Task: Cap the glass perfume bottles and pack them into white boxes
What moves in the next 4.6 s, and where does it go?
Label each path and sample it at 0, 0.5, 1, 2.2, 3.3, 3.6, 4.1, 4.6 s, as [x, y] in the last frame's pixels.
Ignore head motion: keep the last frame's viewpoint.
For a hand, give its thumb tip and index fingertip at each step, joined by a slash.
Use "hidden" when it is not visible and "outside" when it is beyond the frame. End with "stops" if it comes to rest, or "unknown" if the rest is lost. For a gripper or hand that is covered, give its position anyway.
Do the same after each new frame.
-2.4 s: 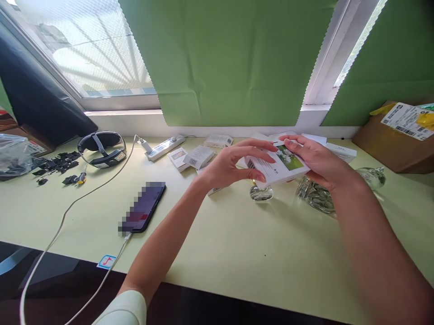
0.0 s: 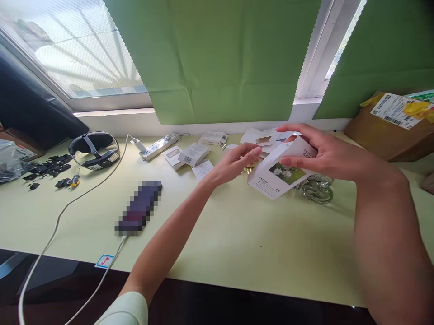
white perfume box with flower picture: [281, 169] [238, 202] [229, 204] [218, 199] [215, 193] stops
round clear glass perfume bottle: hidden [319, 176] [319, 176] [309, 171] [252, 193] stops
left hand: [261, 152]/[265, 152] [243, 198]/[249, 187] [240, 187]/[240, 175] [240, 180]/[241, 176] [236, 155]/[240, 156] [231, 168]/[233, 170] [225, 165]/[227, 164] [223, 172]/[225, 167]

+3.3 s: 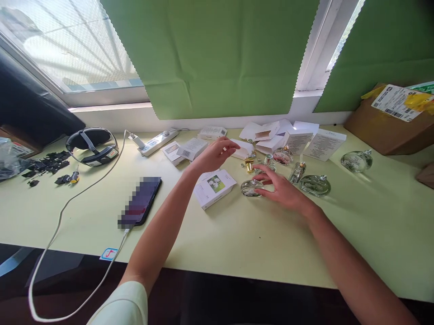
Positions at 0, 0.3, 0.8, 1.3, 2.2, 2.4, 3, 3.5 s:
white perfume box with flower picture: [215, 188] [215, 188] [215, 188] [215, 188] [215, 194] [216, 193] [217, 201] [217, 201]
white perfume box with flower picture: [201, 162] [201, 162] [201, 162] [201, 162] [201, 162] [219, 168] [210, 159] [211, 163]
left hand: [236, 150]/[240, 151] [231, 163]/[232, 165] [225, 160]/[227, 159] [223, 168]/[224, 162] [223, 159]/[221, 149] [230, 161]/[219, 154] [207, 150]/[220, 142] [219, 158]/[219, 149]
right hand: [256, 191]/[253, 167] [255, 197]/[250, 173] [252, 193]/[246, 178] stops

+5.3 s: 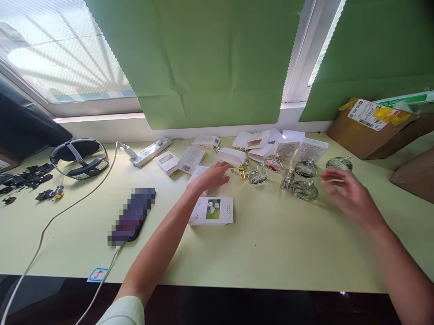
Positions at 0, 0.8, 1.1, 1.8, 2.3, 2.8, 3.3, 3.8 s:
round clear glass perfume bottle: [304, 190] [253, 190] stops
left hand: [229, 178]/[234, 169] [232, 174]/[234, 176] [250, 179]/[253, 179] [256, 184]/[259, 184] [255, 184]/[259, 184] [258, 181]/[255, 185] [256, 180]/[256, 178] [256, 181]/[259, 180]
right hand: [321, 182]/[324, 171] [251, 194]/[248, 179] [249, 197]/[247, 182] stops

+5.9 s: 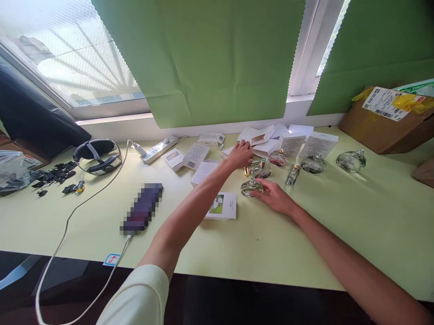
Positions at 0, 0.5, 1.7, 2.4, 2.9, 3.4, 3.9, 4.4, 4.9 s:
left hand: [252, 160]/[250, 158] [252, 161]/[255, 159] [261, 176]/[255, 181] [278, 182]/[273, 174] [269, 194]/[267, 180] [259, 194]/[268, 177] [258, 197]/[268, 180] [261, 198]/[270, 179] [241, 196]/[246, 170]

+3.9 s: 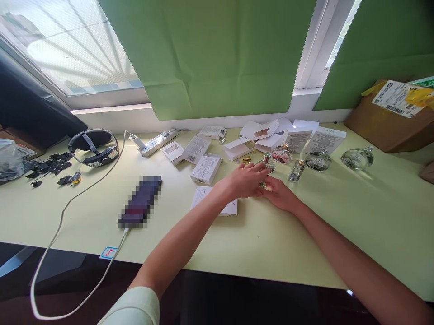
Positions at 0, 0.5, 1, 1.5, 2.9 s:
white perfume box with flower picture: [225, 207] [225, 207] [225, 207] [217, 200] [251, 178]
round clear glass perfume bottle: hidden hidden [254, 185] [255, 185] [254, 151]
left hand: [261, 192]/[271, 175] [264, 193]/[274, 174] [244, 190]/[248, 164] [230, 199]/[240, 189] [243, 181]/[251, 179]
right hand: [254, 187]/[250, 181] [254, 187]/[249, 177] [254, 189]/[250, 181] [254, 189]/[250, 180] [255, 151]/[254, 144]

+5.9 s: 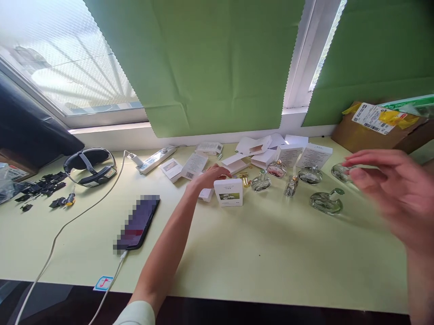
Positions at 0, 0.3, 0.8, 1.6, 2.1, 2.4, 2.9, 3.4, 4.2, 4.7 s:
white folded cardboard insert: [234, 163] [234, 162] [229, 161] [263, 156] [262, 202] [262, 207] [258, 191] [254, 180] [261, 171] [263, 173]
left hand: [226, 180]/[232, 178] [226, 177]/[230, 173] [221, 162]/[222, 164] [242, 175]/[248, 175] [257, 210]/[266, 174] [260, 217]/[270, 174] [265, 205]/[268, 161] [259, 176]/[251, 142] [271, 201]/[268, 143] [275, 207]/[286, 155]
right hand: [343, 166]/[342, 155] [299, 137]/[302, 129] [286, 142]/[274, 136] [276, 150]/[262, 138] [275, 201]/[252, 159] [276, 210]/[248, 159] [268, 194]/[251, 147] unknown

